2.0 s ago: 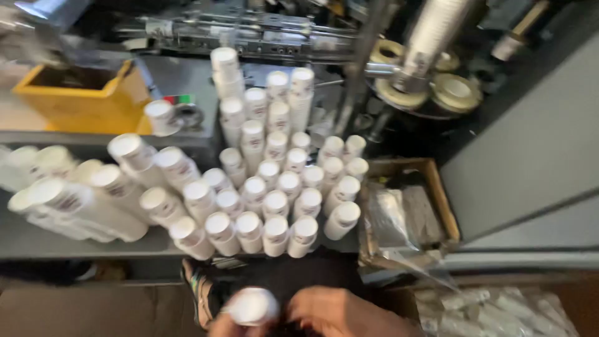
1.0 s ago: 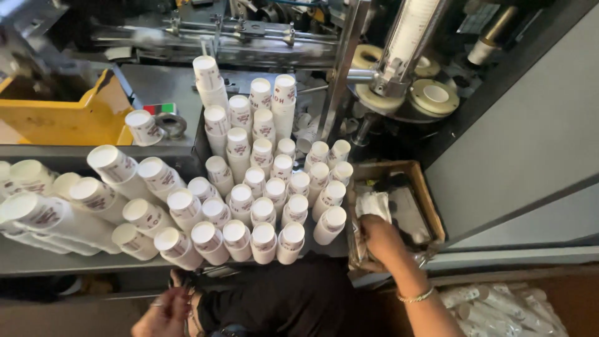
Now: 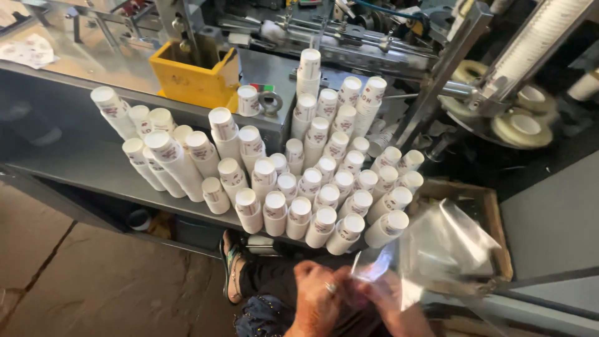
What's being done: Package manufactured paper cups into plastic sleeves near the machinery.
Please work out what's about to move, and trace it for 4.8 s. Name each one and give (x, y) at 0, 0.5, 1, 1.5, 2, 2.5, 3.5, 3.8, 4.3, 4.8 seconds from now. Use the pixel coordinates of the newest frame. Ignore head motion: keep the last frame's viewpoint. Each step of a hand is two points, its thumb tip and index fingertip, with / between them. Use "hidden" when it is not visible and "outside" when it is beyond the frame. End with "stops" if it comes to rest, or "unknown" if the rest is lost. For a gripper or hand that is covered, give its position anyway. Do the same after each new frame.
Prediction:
stack of white paper cups: (345, 234) (345, 234) (349, 249) (331, 287) (346, 313) hidden hidden hidden hidden hidden
stack of white paper cups: (357, 205) (357, 205) (357, 205) (357, 205) (357, 205) (357, 205) (357, 205) (351, 212) (348, 230) (348, 230)
clear plastic sleeve: (398, 267) (403, 289) (386, 258) (333, 286) (352, 312) hidden hidden hidden hidden hidden
clear plastic sleeve: hidden hidden hidden hidden hidden (445, 241) (351, 273) (357, 311) (367, 294) (363, 300)
left hand: (347, 276)/(348, 269) (356, 297)/(349, 298) (328, 247)/(331, 246) (324, 254)/(324, 248) (361, 314)/(359, 295) (350, 287)/(353, 287) (339, 261)/(340, 268) (353, 298)/(348, 300) (354, 291)/(363, 278) (353, 295)/(347, 301)
right hand: (367, 285)/(360, 282) (354, 274)/(354, 272) (362, 237)/(358, 236) (342, 252)/(340, 249) (372, 321)/(383, 315) (449, 258)/(456, 258) (382, 276)/(384, 277) (357, 213)/(367, 206) (365, 284)/(359, 264) (360, 288)/(362, 286)

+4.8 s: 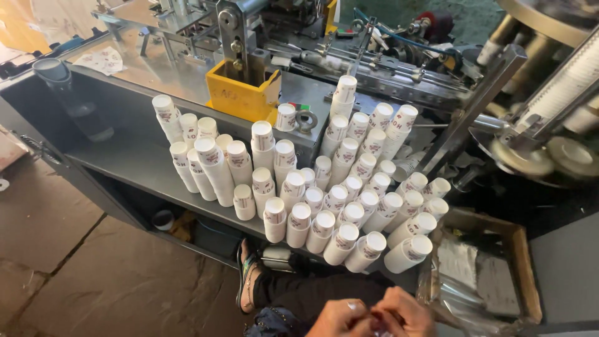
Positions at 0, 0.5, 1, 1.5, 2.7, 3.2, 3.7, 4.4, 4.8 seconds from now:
stack of white paper cups: (366, 252) (366, 252) (353, 303) (384, 326) hidden hidden hidden hidden hidden
stack of white paper cups: (408, 254) (408, 254) (408, 254) (408, 254) (408, 254) (405, 254) (361, 254) stops
clear plastic sleeve: (379, 327) (397, 276) (354, 305) (386, 318) hidden hidden hidden hidden hidden
clear plastic sleeve: hidden hidden hidden hidden (454, 294) (394, 335) (380, 334) (428, 323) (408, 255)
left hand: (370, 319)/(363, 324) (361, 265)/(364, 263) (338, 280)/(338, 276) (372, 330)/(377, 309) (382, 296)/(384, 292) (371, 312)/(360, 316) (367, 321)/(375, 317) outside (345, 259)/(348, 258)
right hand: (377, 314)/(378, 312) (391, 246)/(387, 241) (359, 269)/(361, 263) (414, 293)/(415, 288) (472, 302)/(466, 286) (412, 261)/(421, 251) (388, 284)/(388, 267) (368, 296)/(372, 300) (388, 243)/(388, 244)

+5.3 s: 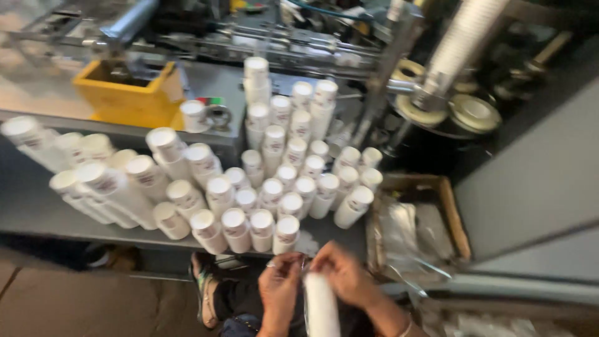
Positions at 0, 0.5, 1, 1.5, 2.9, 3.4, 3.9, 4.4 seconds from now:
stack of white paper cups: (321, 305) (331, 315) hidden hidden hidden hidden hidden hidden
stack of white paper cups: (354, 207) (354, 207) (354, 207) (354, 207) (354, 207) (354, 207) (354, 207) (313, 291)
clear plastic sleeve: (321, 303) (331, 313) hidden hidden hidden hidden hidden hidden
clear plastic sleeve: hidden hidden hidden (399, 237) (345, 307) (341, 316) (353, 267) (315, 294)
left hand: (302, 266)/(300, 259) (336, 317)/(331, 304) (314, 289)/(317, 290) (317, 284)/(320, 281) (324, 306)/(337, 292) (326, 305)/(323, 310) (317, 269)/(320, 266) (297, 266)/(297, 261)
right hand: (317, 268)/(316, 266) (343, 324)/(354, 312) (438, 241)/(446, 228) (400, 250)/(396, 245) (336, 266)/(329, 254) (340, 299)/(348, 302) (340, 237)/(342, 241) (313, 246)/(313, 243)

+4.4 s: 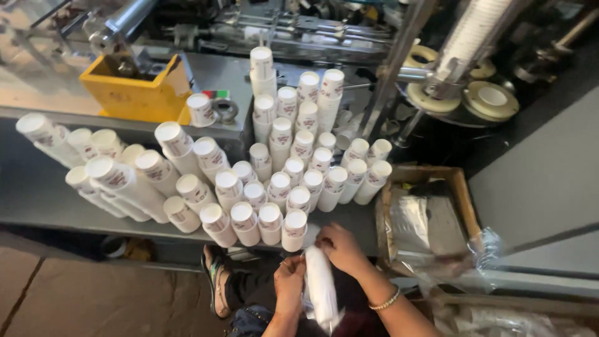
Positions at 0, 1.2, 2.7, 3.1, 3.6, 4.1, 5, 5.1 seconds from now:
stack of white paper cups: (373, 182) (373, 182) (364, 197) (323, 226) (309, 219) (309, 219) (321, 292) (323, 307)
clear plastic sleeve: hidden (445, 276) (344, 313) (342, 297) (340, 276) (332, 257) (321, 291) (322, 305)
left hand: (304, 261)/(304, 256) (338, 287)/(340, 288) (339, 297)/(326, 302) (336, 306)/(341, 304) (314, 266)/(316, 261) unknown
right hand: (320, 241)/(320, 238) (445, 268)/(463, 249) (370, 192)/(380, 182) (326, 229)/(336, 216) (361, 271)/(358, 267) (326, 248)/(329, 247) (317, 251)/(315, 248) (309, 278)/(311, 274)

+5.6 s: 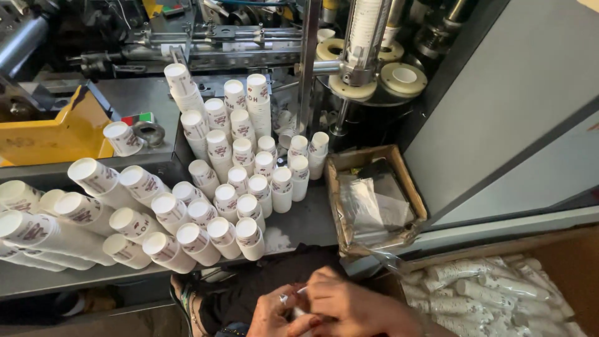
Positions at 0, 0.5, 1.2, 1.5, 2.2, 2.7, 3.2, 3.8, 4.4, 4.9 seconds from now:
stack of white paper cups: (299, 177) (299, 177) (299, 177) (299, 177) (267, 239) (265, 236) (265, 236) (282, 245) (306, 318) (398, 281)
clear plastic sleeve: hidden (361, 204) (329, 292) (303, 298) (324, 308) (305, 294) (313, 293) (298, 233) (302, 312) (398, 281)
left hand: (309, 316)/(304, 303) (297, 289)/(300, 291) (309, 280)/(308, 269) (291, 278)/(289, 285) (308, 311)/(304, 303) (278, 282)/(273, 274) (298, 298)/(292, 302) (265, 255)/(267, 254) (287, 284)/(291, 271) (306, 293)/(306, 287)
right hand: (318, 334)/(329, 317) (359, 225)/(364, 218) (334, 287)/(329, 295) (301, 220)/(300, 216) (277, 239)/(280, 224) (315, 280)/(315, 282) (292, 268)/(292, 268) (287, 233)/(280, 223) (287, 288)/(287, 284) (394, 290)/(405, 278)

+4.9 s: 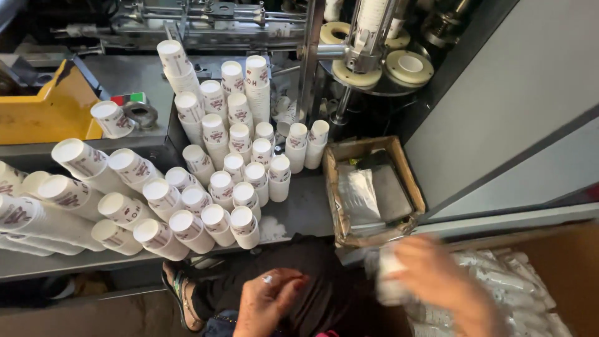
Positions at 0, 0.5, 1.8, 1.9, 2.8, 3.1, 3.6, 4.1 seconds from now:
clear plastic sleeve: hidden (364, 207) (299, 272) (315, 285) (301, 279) (300, 281) (306, 285) (318, 240)
left hand: (300, 283)/(300, 277) (309, 280)/(310, 276) (273, 264)/(274, 261) (283, 269)/(285, 269) (268, 261)/(286, 275) (281, 271)/(285, 272) (276, 279)/(284, 285) (277, 265)/(276, 262)
right hand: (389, 283)/(399, 271) (366, 249)/(366, 243) (312, 241)/(317, 244) (295, 201)/(303, 198) (305, 266)/(307, 272) (310, 277)/(308, 287) (299, 265)/(300, 273) (295, 225)/(294, 226)

